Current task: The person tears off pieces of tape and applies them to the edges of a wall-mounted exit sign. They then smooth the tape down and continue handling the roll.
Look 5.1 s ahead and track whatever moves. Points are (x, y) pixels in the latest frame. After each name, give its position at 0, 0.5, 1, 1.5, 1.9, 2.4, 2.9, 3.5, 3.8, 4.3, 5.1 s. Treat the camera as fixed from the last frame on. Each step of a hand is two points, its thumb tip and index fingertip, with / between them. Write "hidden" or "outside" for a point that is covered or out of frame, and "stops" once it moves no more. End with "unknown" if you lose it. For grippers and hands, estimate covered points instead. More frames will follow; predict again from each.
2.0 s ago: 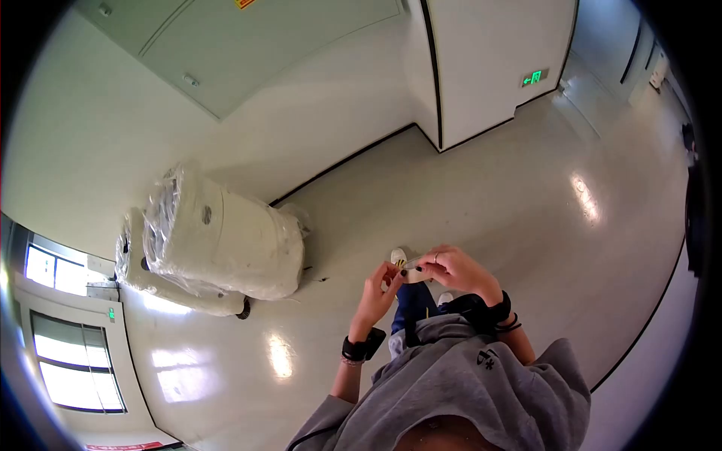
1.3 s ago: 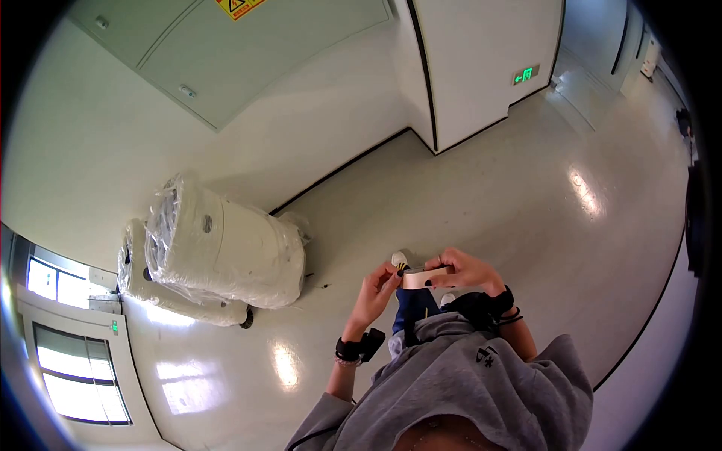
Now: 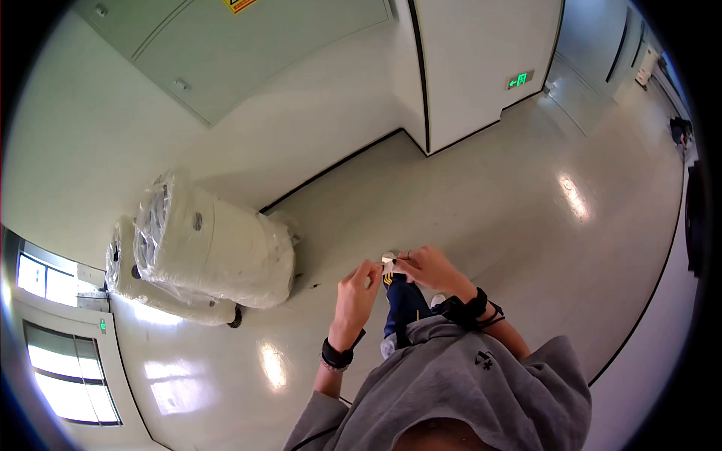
roll of beige masking tape: (398, 265) (387, 284) (248, 219) (155, 220) (138, 211) hidden hidden hidden hidden hidden hidden
strip of masking tape: (384, 264) (370, 282) (219, 301) (172, 287) (159, 195) (244, 25) outside hidden hidden hidden hidden
left hand: (380, 269)/(376, 268) (382, 299)/(384, 289) (212, 306)/(197, 309) (169, 294)/(162, 297) (158, 202)/(153, 198) (234, 30)/(234, 18) unknown
right hand: (398, 258)/(409, 264) (382, 267)/(393, 274) (253, 224)/(253, 221) (162, 224)/(163, 224) (152, 201)/(152, 192) (255, 25)/(256, 15) outside unknown

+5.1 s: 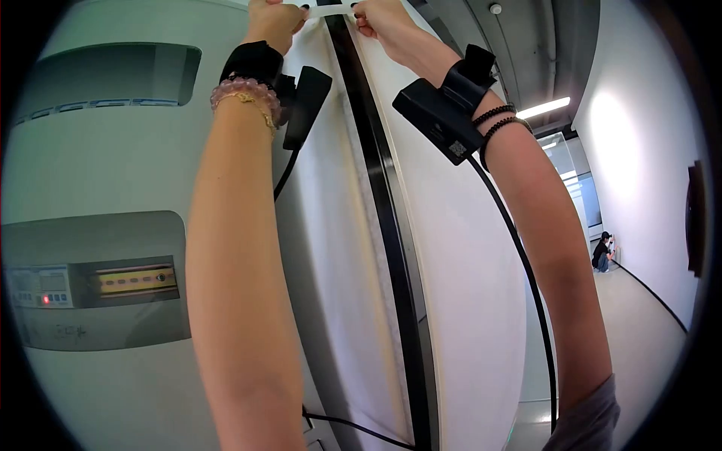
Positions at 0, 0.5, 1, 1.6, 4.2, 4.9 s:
strip of masking tape: (331, 10) outside outside outside outside outside
left hand: (304, 10)/(279, 2) (290, 8)/outside (313, 5)/outside (366, 22)/(360, 11) unknown
right hand: (354, 11)/(350, 20) outside/(341, 5) outside (404, 0)/outside unknown

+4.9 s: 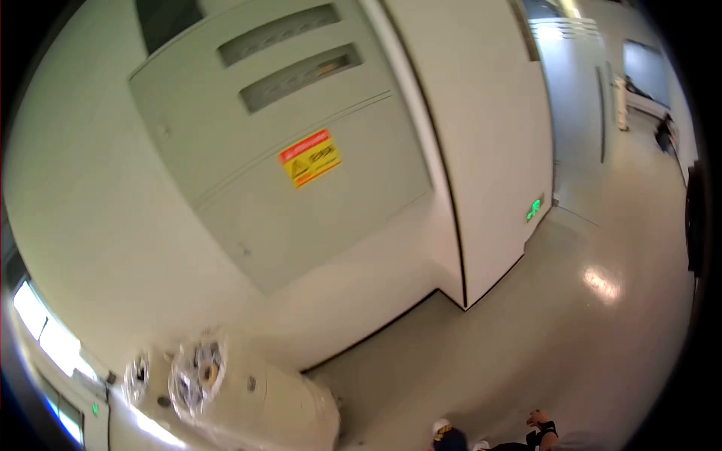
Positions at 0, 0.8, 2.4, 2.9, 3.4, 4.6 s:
roll of beige masking tape: (208, 373) (208, 373) hidden (586, 360) (564, 291) hidden
left hand: (416, 424)/(414, 425) outside (488, 357)/(486, 362) (547, 294)/(542, 299) (545, 293)/(540, 301) (597, 221)/(595, 226)
right hand: (531, 411)/(529, 415) (222, 379)/(215, 373) (575, 442)/(571, 447) (586, 353)/(582, 361) (564, 288)/(564, 294) (631, 270)/(632, 276)

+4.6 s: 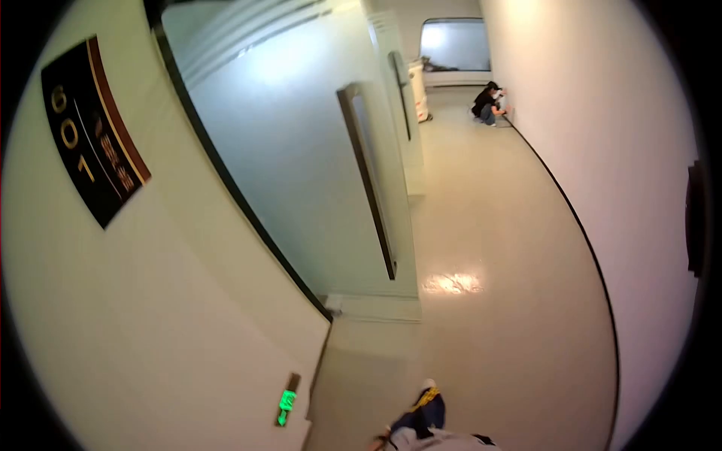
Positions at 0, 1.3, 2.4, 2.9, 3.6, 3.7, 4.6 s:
roll of beige masking tape: hidden hidden (421, 301) (415, 279) (413, 288) (412, 287) (411, 294)
left hand: (402, 412)/(401, 414) (473, 324)/(471, 329) (420, 302)/(400, 300) (422, 297)/(416, 289) (423, 305)/(414, 299) (421, 298)/(407, 293) (417, 299)/(404, 296)
right hand: outside (525, 284)/(529, 288) (443, 303)/(416, 305) (435, 291)/(416, 286) (432, 298)/(411, 291) (433, 298)/(411, 294) (425, 303)/(409, 298)

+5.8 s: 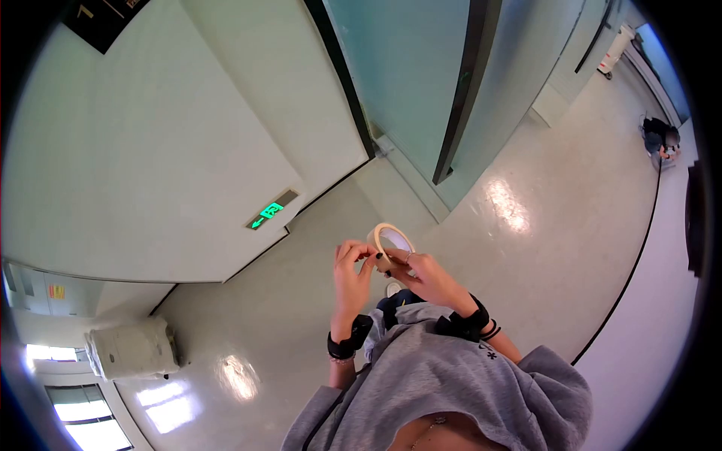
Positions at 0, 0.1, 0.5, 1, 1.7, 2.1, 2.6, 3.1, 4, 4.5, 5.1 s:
roll of beige masking tape: (391, 247) (391, 248) (393, 255) (409, 285) (379, 275) (369, 268) (401, 192) (391, 188) stops
strip of masking tape: hidden hidden hidden (393, 283) (369, 271) (352, 268) (327, 168) (336, 159) (352, 163) stops
left hand: (374, 253)/(371, 249) (375, 256)/(372, 252) (384, 260)/(375, 255) (385, 281)/(383, 281) (367, 277)/(356, 279) (362, 277)/(355, 279) (322, 166)/(317, 165) (332, 156)/(326, 159) (349, 160)/(346, 162) (349, 165)/(343, 159) (350, 164)/(350, 162)
right hand: (392, 271)/(384, 251) (391, 272)/(384, 251) (397, 278)/(386, 254) (411, 286)/(404, 279) (383, 278)/(381, 276) (368, 259)/(369, 269) (396, 191)/(397, 197) (384, 187)/(388, 190) (355, 161)/(355, 162) (357, 166)/(354, 165) (363, 164)/(357, 160)

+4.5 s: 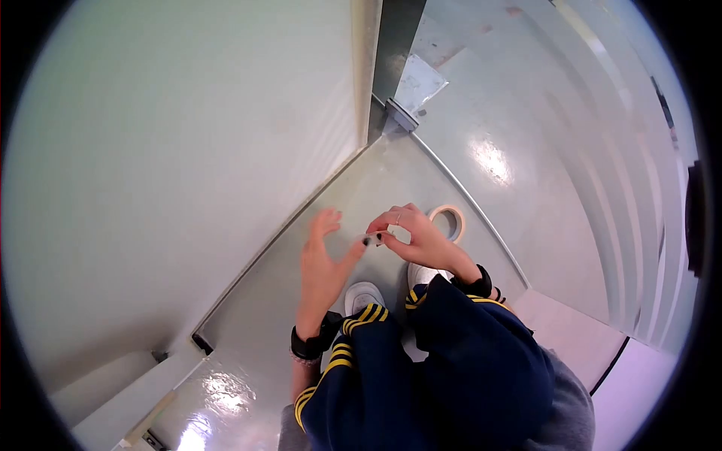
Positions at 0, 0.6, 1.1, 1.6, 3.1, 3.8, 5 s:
strip of masking tape: (373, 238) (376, 216) (360, 173) (362, 183) (353, 158) stops
left hand: (357, 233)/(330, 210) (356, 221)/(357, 214) (347, 183)/(338, 173) (356, 195)/(346, 177) (349, 203)/(351, 163) (352, 189)/(348, 154) (360, 193)/(345, 156)
right hand: (387, 235)/(374, 230) (399, 216)/(377, 206) (362, 183)/(371, 152) (376, 171)/(371, 166) (366, 152)/(376, 141) stops

